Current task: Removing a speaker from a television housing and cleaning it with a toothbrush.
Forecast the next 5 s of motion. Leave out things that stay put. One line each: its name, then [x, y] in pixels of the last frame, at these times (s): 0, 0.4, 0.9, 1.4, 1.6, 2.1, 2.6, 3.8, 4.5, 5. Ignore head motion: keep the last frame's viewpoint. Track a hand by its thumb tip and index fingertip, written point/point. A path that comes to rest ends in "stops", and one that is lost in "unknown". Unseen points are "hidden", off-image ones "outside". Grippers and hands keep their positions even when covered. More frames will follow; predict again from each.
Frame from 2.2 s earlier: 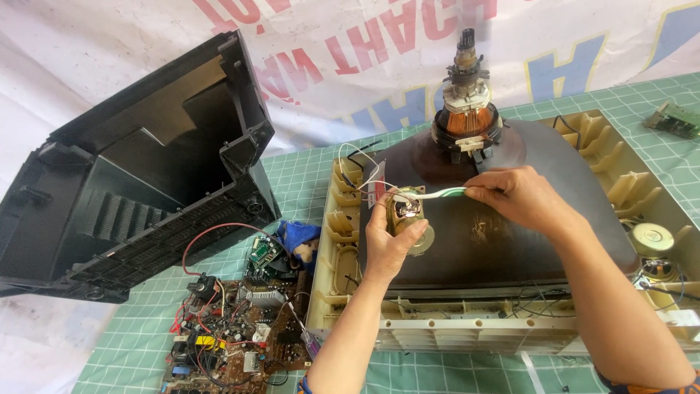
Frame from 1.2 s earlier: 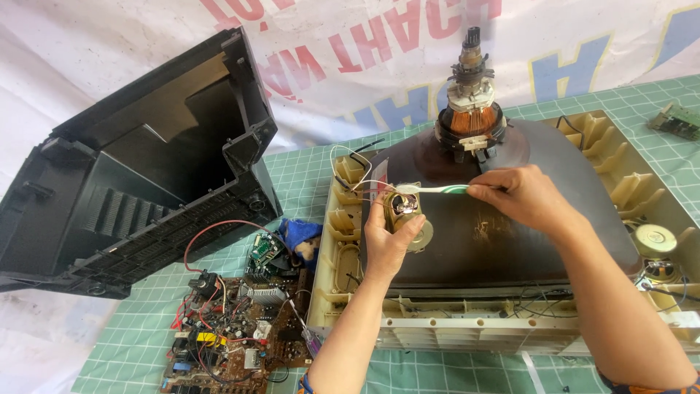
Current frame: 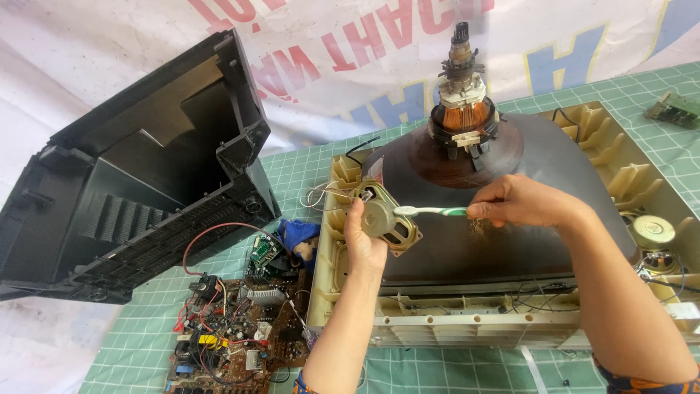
small oval metal speaker: [386, 217] [387, 216] [394, 201] [386, 202] [395, 206] [396, 209] [391, 208] [380, 208] [378, 204] [381, 201]
white and green toothbrush: [450, 211] [439, 199] [447, 193] [443, 203] [445, 188] [445, 194] [449, 205] [449, 212] [448, 196] [445, 206]
left hand: [360, 199]/[364, 200] [354, 196]/[363, 195] [362, 185]/[378, 180] [358, 190]/[372, 181] [364, 190]/[379, 180] [358, 191]/[379, 180] [350, 192]/[373, 182] [338, 196]/[362, 186] [344, 198]/[368, 182] [349, 192]/[366, 181]
right hand: [466, 209]/[487, 225] [457, 202]/[459, 212] [469, 202]/[470, 207] [467, 207]/[470, 212] [467, 197]/[467, 198] [466, 201]/[467, 206] [470, 213]/[472, 219] [468, 217]/[472, 225] [473, 204]/[474, 213] [469, 209]/[471, 209]

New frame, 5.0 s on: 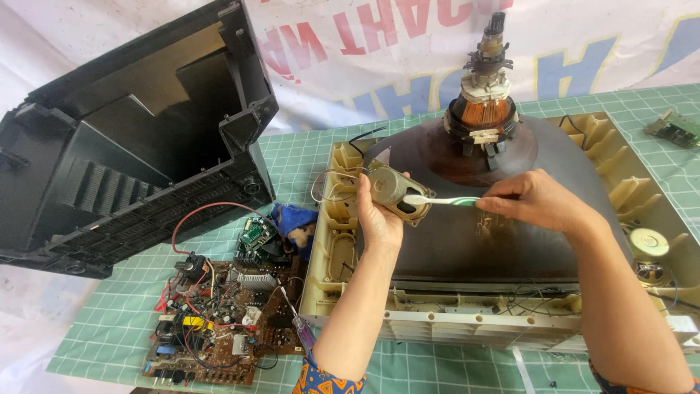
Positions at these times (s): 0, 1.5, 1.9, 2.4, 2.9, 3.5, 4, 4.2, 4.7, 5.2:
small oval metal speaker: [394, 190] [396, 189] [400, 189] [395, 189] [399, 191] [406, 198] stops
white and green toothbrush: [459, 201] [450, 205] [439, 207] [444, 208] [454, 205] [457, 186] [448, 193] [458, 177] [458, 179] [458, 184]
left hand: [363, 178]/[379, 169] [373, 179]/[378, 170] [366, 177]/[372, 171] [363, 180]/[377, 172] [366, 180]/[378, 170] [376, 176]/[388, 168] [377, 177]/[387, 174] [379, 173]/[392, 174] [384, 174]/[395, 174] [386, 175]/[393, 175]
right hand: [484, 206]/[485, 206] [474, 210]/[475, 208] [464, 207]/[466, 213] [469, 212]/[477, 215] [480, 208]/[488, 217] [478, 197]/[482, 202] [470, 196]/[475, 210] [479, 184]/[481, 197] stops

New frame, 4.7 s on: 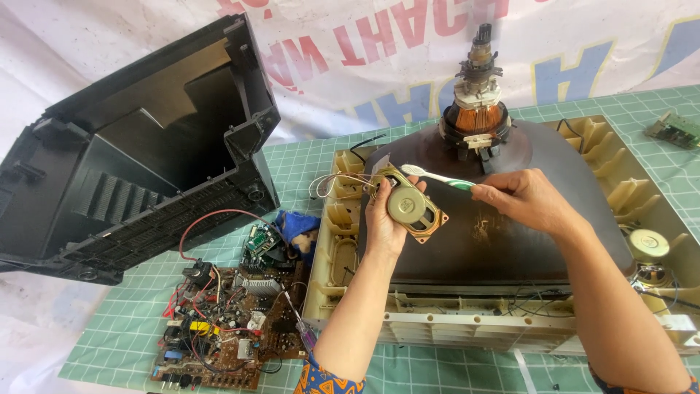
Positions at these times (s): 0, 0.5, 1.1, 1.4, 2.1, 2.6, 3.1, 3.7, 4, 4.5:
small oval metal speaker: [407, 204] [408, 203] [407, 203] [408, 204] [401, 203] [400, 199] [387, 203] [331, 357] [363, 371] [364, 359]
white and green toothbrush: [455, 183] [455, 188] [453, 190] [450, 197] [453, 199] [462, 201] [463, 190] [436, 238] [415, 379] [413, 388]
left hand: [383, 179]/[394, 179] [385, 180]/[392, 180] [385, 178]/[393, 179] [383, 178]/[393, 179] [367, 182]/[386, 177] [373, 182]/[388, 180] [355, 186]/[368, 185] [298, 343]/[322, 325] [346, 366]/[357, 349] [351, 362]/[351, 343]
right hand: [476, 188]/[478, 203] [476, 191]/[477, 203] [474, 195]/[475, 206] [471, 200]/[474, 213] [478, 205]/[480, 201] [486, 204]/[490, 197] [490, 194]/[493, 188] [458, 250]/[462, 243] [434, 384]/[429, 381] outside

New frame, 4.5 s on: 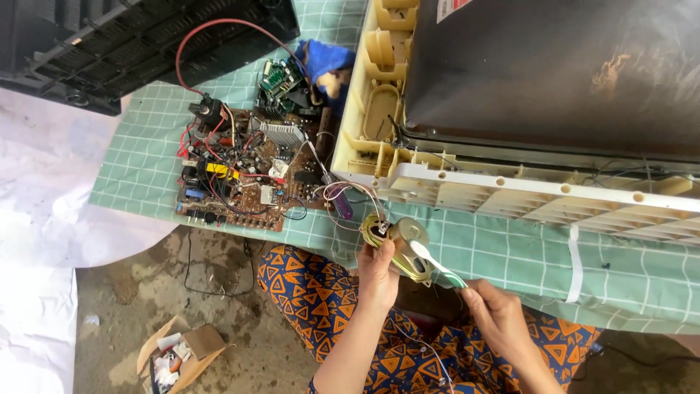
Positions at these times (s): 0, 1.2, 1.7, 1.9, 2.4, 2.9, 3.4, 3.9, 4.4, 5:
small oval metal speaker: [400, 245] [401, 242] [397, 241] [395, 241] [396, 243] [399, 248] [398, 253] [398, 257] stops
white and green toothbrush: [450, 276] [438, 272] [464, 256] [446, 270] [464, 262] [461, 265] [457, 279] [463, 264] [462, 274] [459, 272]
left hand: [387, 247]/[386, 228] [399, 250]/[377, 216] [383, 246]/[376, 224] [378, 242]/[377, 226] [370, 237]/[386, 229] [370, 237]/[393, 232] [371, 232]/[402, 223] [380, 232]/[412, 224] stops
right hand: [465, 291]/[460, 293] [457, 283]/[452, 282] [478, 277]/[478, 273] [474, 281]/[470, 278] [478, 279]/[474, 278] [481, 278]/[478, 280] [478, 286]/[475, 282] [485, 278]/[480, 276] [481, 287]/[476, 288] [478, 288]/[473, 291]

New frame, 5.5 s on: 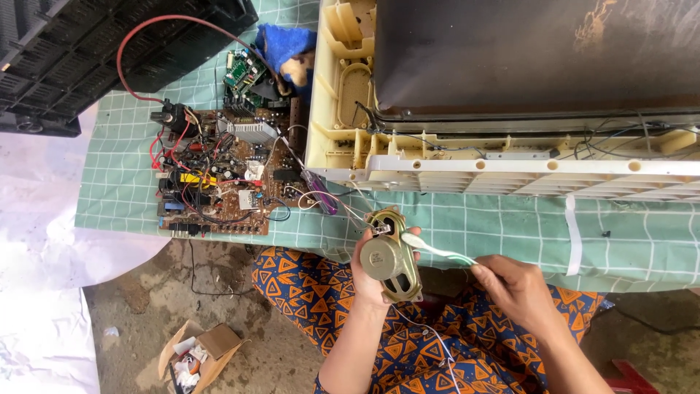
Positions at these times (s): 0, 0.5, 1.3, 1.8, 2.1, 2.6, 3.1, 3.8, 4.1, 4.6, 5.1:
small oval metal speaker: [388, 256] [389, 258] [394, 255] [397, 250] [400, 247] [404, 258] [401, 257] [389, 240] stops
white and green toothbrush: [452, 256] [448, 260] [450, 261] [457, 255] [456, 256] [454, 258] [453, 256] [449, 259] [445, 253] [448, 242] [438, 241]
left hand: [369, 232]/[398, 218] [369, 234]/[400, 220] [373, 235]/[402, 221] [399, 254]/[395, 212] [407, 252]/[387, 211] [394, 249]/[395, 229] [382, 242]/[394, 237] [389, 244]/[377, 214] [398, 247]/[378, 213] [403, 250]/[381, 214] [404, 255]/[382, 213]
right hand: [474, 269]/[472, 270] [471, 273]/[468, 278] [476, 272]/[468, 267] [482, 272]/[477, 260] [481, 273]/[476, 262] [476, 274]/[472, 265] [474, 274]/[470, 264] [474, 278]/[471, 269] [469, 270]/[467, 259] [469, 262]/[465, 255] [461, 260]/[455, 252]

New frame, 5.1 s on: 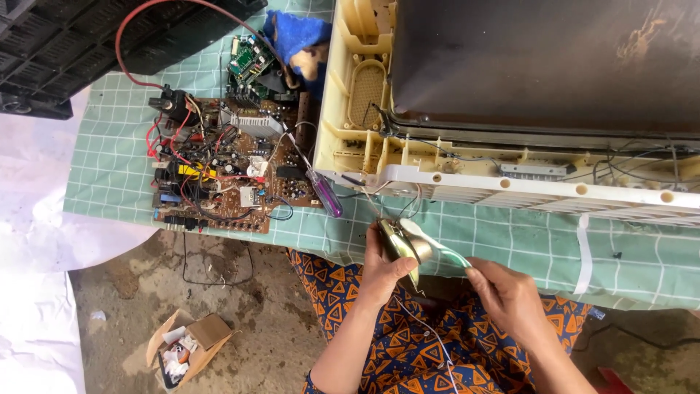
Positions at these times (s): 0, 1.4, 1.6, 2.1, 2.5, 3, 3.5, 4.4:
white and green toothbrush: [447, 252] [462, 242] [470, 236] [457, 263] [468, 243] [458, 262] [476, 238] [476, 253]
left hand: [413, 265]/[391, 219] [420, 264]/[396, 218] [419, 264]/[396, 218] [404, 253]/[391, 214] [398, 249]/[391, 216] [395, 245]/[391, 216] [392, 243]/[388, 212] [393, 227]/[413, 208]
right hand: [471, 273]/[465, 264] [482, 268]/[477, 260] [492, 262]/[487, 254] [488, 277]/[480, 262] [495, 267]/[490, 251] [491, 276]/[483, 263] [501, 267]/[496, 255] [500, 272]/[498, 264]

